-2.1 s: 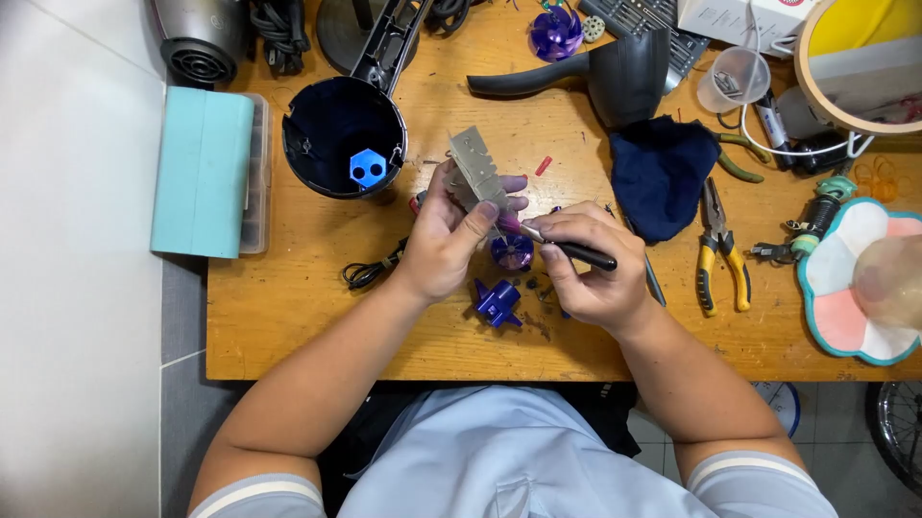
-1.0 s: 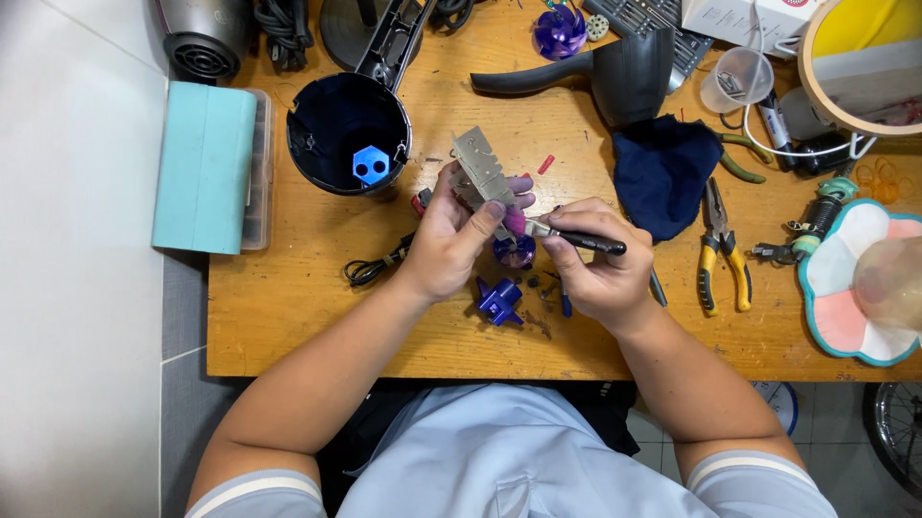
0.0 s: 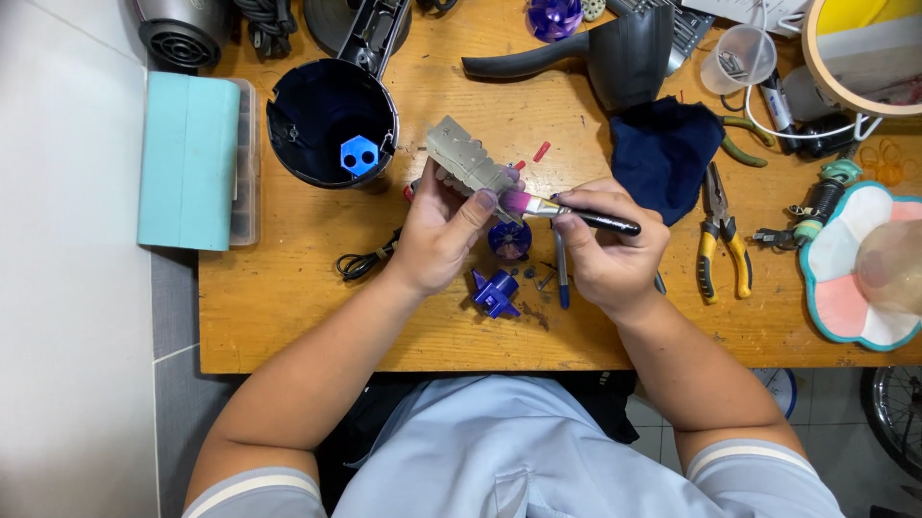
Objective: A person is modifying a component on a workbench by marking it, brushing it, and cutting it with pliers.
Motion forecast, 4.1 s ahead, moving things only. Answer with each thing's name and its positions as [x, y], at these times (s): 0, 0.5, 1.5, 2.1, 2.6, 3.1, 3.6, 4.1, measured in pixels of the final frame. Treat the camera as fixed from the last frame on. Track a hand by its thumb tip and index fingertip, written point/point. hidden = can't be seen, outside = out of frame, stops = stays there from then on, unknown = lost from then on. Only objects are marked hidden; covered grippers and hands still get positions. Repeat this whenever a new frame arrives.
gray notched mica heater frame: [468, 161] [471, 159] [471, 159] [477, 165] [481, 173] [497, 186] [503, 186] [503, 180]
black-handled brush with pink bristles: [571, 214] [567, 220] [577, 214] [580, 218] [577, 224] [593, 228] [586, 221] [594, 219]
left hand: [495, 189]/[484, 150] [489, 192]/[481, 152] [492, 194]/[482, 150] [498, 198]/[487, 155] [508, 214]/[495, 169] [521, 228]/[500, 158] [530, 234]/[510, 157] [524, 221]/[489, 124]
right hand: [556, 211]/[561, 204] [551, 206]/[555, 210] [565, 203]/[566, 208] [570, 204]/[569, 211] [557, 219]/[559, 212] [583, 223]/[581, 215] [573, 215]/[569, 211] [584, 204]/[581, 210]

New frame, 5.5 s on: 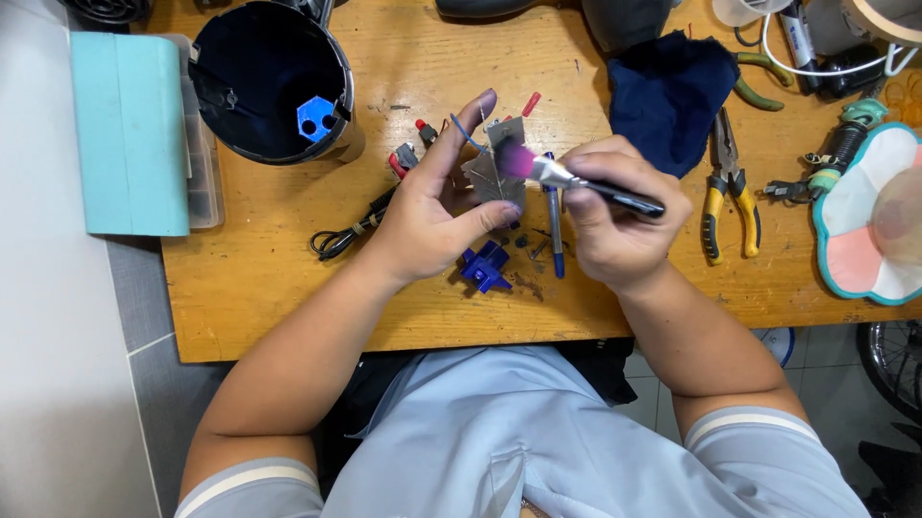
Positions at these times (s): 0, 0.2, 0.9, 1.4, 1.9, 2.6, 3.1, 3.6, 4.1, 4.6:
gray notched mica heater frame: [497, 163] [496, 159] [493, 162] [480, 150] [439, 118] [462, 135] [452, 131] stops
black-handled brush with pink bristles: [582, 183] [589, 181] [588, 186] [560, 187] [570, 176] [566, 136] [559, 150] [565, 147] [559, 160] [596, 174]
left hand: [515, 211]/[484, 100] [514, 207]/[478, 93] [510, 206]/[470, 100] [503, 191]/[455, 91] [473, 164]/[407, 61] [484, 178]/[442, 76] [476, 169]/[439, 99] [458, 155]/[426, 98] [455, 159]/[438, 105] [463, 163]/[429, 96]
right hand: [569, 192]/[567, 166] [579, 178]/[575, 165] [580, 187]/[577, 168] [546, 192]/[547, 172] [559, 167]/[557, 163] [535, 172]/[546, 144] [529, 176]/[543, 155] [537, 178]/[550, 153] [518, 193]/[542, 166] [594, 197]/[587, 150]

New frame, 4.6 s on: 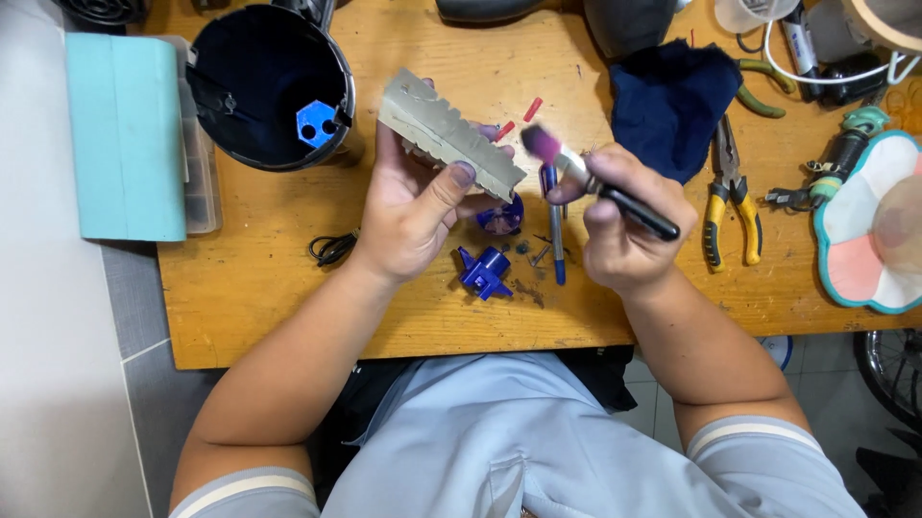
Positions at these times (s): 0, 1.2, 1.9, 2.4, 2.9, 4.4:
black-handled brush with pink bristles: [599, 183] [576, 195] [556, 199] [576, 187] [583, 192] [549, 202]
left hand: [464, 169]/[430, 102] [482, 177]/[446, 99] [477, 173]/[441, 100] [474, 173]/[438, 99] [480, 171]/[460, 96] [463, 162]/[431, 120]
right hand: [597, 206]/[590, 158] [563, 195]/[551, 182] [533, 199]/[532, 188] [562, 182]/[551, 175] [565, 184]/[555, 191] [531, 200]/[530, 191]

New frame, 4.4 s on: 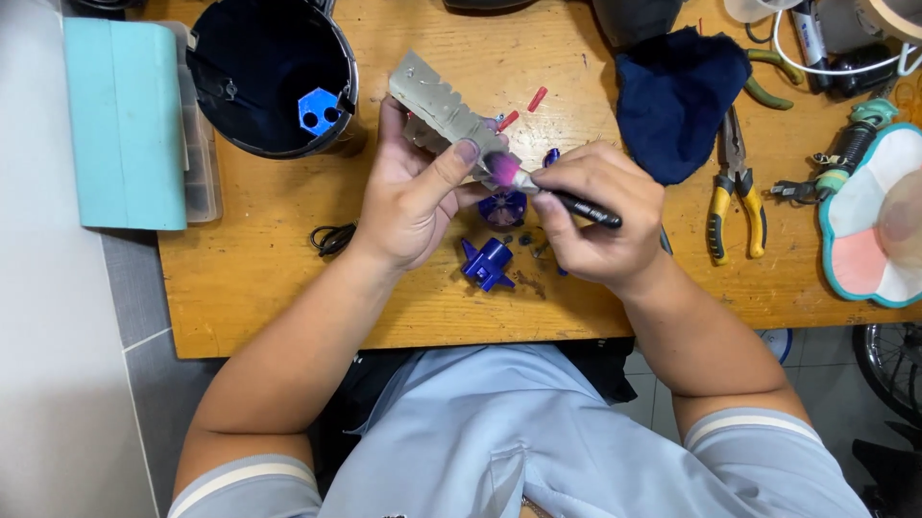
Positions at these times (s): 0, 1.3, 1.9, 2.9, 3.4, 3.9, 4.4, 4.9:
gray notched mica heater frame: [445, 115] [450, 139] [455, 144] [430, 128] [435, 134] [430, 126] [446, 137] [444, 125]
black-handled brush with pink bristles: [553, 193] [582, 198] [621, 151] [592, 224] [603, 204] stops
yellow-handled needle-nose pliers: [735, 178] [735, 178] [735, 178] [735, 178] [735, 178] [735, 178] [744, 206] [732, 222]
dark navy cloth: [678, 101] [678, 101] [678, 101] [678, 101] [678, 101] [704, 122] [707, 102] [707, 102]
left hand: [467, 151]/[435, 108] [448, 148]/[457, 107] [454, 161]/[454, 86] [450, 155]/[424, 62] [455, 167]/[432, 73] [445, 153]/[433, 69] [461, 168]/[444, 71] [457, 163]/[439, 69]
right hand: [536, 190]/[535, 181] [557, 190]/[550, 175] [637, 133]/[612, 136] [642, 245]/[612, 218] [711, 189]/[744, 163] [787, 151]/[828, 166] [729, 237]/[758, 228] [726, 248]/[745, 255]

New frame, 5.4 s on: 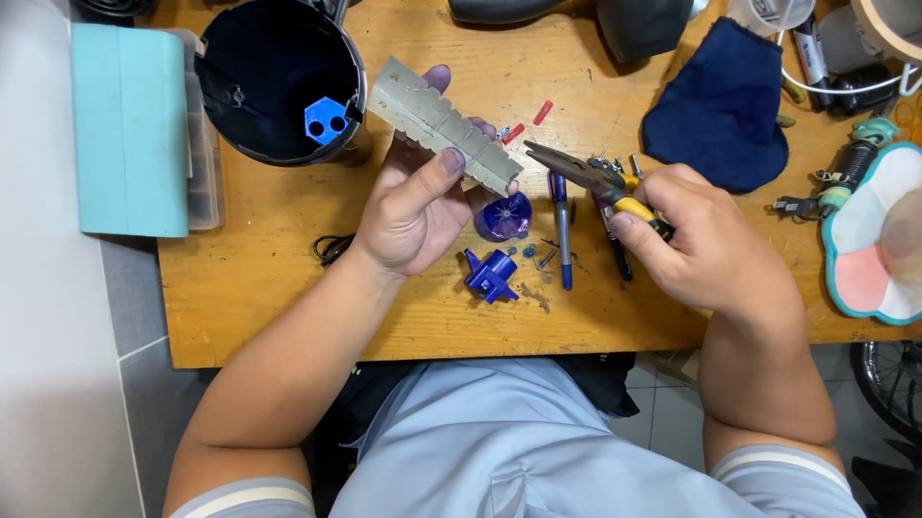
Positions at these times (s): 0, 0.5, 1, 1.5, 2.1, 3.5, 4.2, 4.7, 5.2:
gray notched mica heater frame: [439, 127] [445, 127] [460, 137] [468, 144] [472, 147] [467, 142] stops
yellow-handled needle-nose pliers: [611, 187] [601, 206] [604, 230] [601, 236] stops
left hand: [456, 161]/[440, 79] [461, 162]/[447, 87] [460, 161]/[477, 99] [464, 163]/[493, 109] [468, 167]/[495, 112] [484, 178]/[475, 102] stops
right hand: [621, 221]/[646, 226] [611, 237]/[638, 237] [607, 264]/[631, 255] [602, 269]/[629, 261] [602, 267]/[627, 256] [603, 265]/[630, 267] [594, 263]/[610, 230] [594, 264]/[627, 249] [591, 268]/[623, 273]

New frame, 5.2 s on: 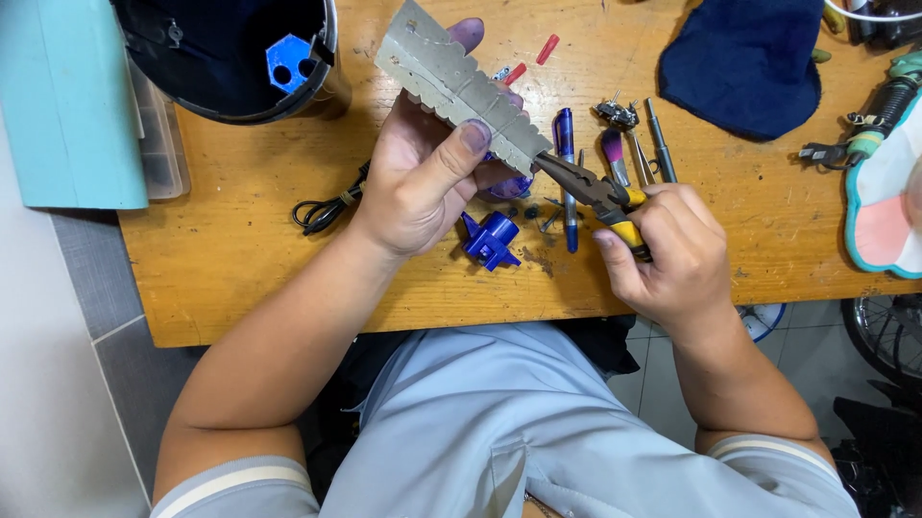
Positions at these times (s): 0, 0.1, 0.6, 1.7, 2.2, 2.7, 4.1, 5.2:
yellow-handled needle-nose pliers: [608, 200] [608, 202] [608, 204] [612, 209] [605, 210] [601, 206] [603, 198] [629, 188]
left hand: [480, 132]/[466, 35] [480, 133]/[466, 35] [480, 131]/[468, 35] [478, 138]/[465, 36] [489, 143]/[472, 39] [490, 144]/[473, 44] [478, 140]/[461, 36] [494, 117]/[455, 62]
right hand: [600, 232]/[635, 236] [599, 232]/[635, 237] [592, 232]/[648, 254] [598, 238]/[650, 215] [594, 231]/[615, 188] [585, 225]/[611, 189] [596, 211]/[622, 152] [632, 221]/[588, 189]

